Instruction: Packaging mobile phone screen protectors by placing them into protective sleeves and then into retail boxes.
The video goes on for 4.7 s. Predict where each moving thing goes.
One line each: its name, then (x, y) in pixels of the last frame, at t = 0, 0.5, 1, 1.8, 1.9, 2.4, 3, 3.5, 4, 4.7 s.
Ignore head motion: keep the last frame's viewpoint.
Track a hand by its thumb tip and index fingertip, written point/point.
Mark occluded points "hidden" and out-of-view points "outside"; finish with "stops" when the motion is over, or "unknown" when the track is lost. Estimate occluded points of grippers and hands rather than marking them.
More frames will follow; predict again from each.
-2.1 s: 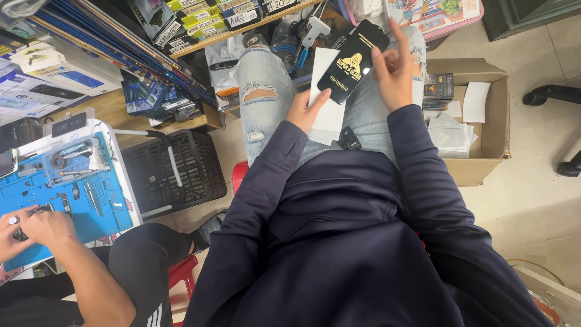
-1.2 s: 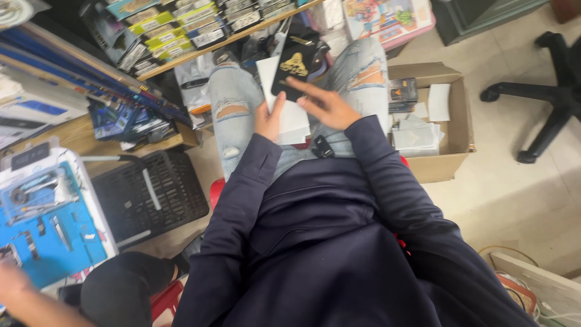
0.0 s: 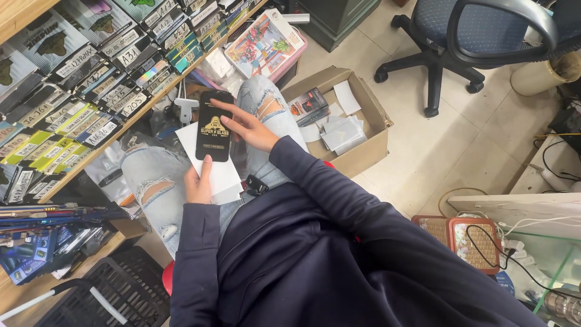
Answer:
right hand: (224, 118)/(213, 102) (216, 131)/(205, 109) (213, 159)/(196, 151) (209, 155)/(194, 144) (206, 159)/(191, 152) (220, 113)/(214, 90) (210, 140)/(196, 134) (209, 138)/(195, 115) (213, 129)/(199, 118) (211, 153)/(193, 143)

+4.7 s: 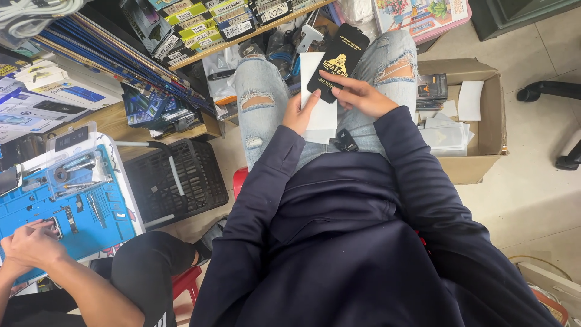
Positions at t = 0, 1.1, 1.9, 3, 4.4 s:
left hand: (318, 92)/(323, 96) (319, 91)/(320, 102) (327, 93)/(324, 109) (320, 92)/(325, 94) (320, 90)/(319, 105)
right hand: (333, 91)/(320, 73) (331, 97)/(318, 75) (345, 69)/(349, 39) (333, 94)/(321, 69) (327, 99)/(317, 80)

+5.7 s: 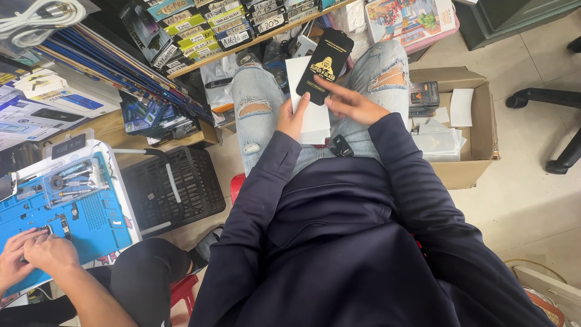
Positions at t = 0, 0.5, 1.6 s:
right hand: (327, 102)/(315, 77) (356, 63)/(351, 43) (325, 110)/(311, 98)

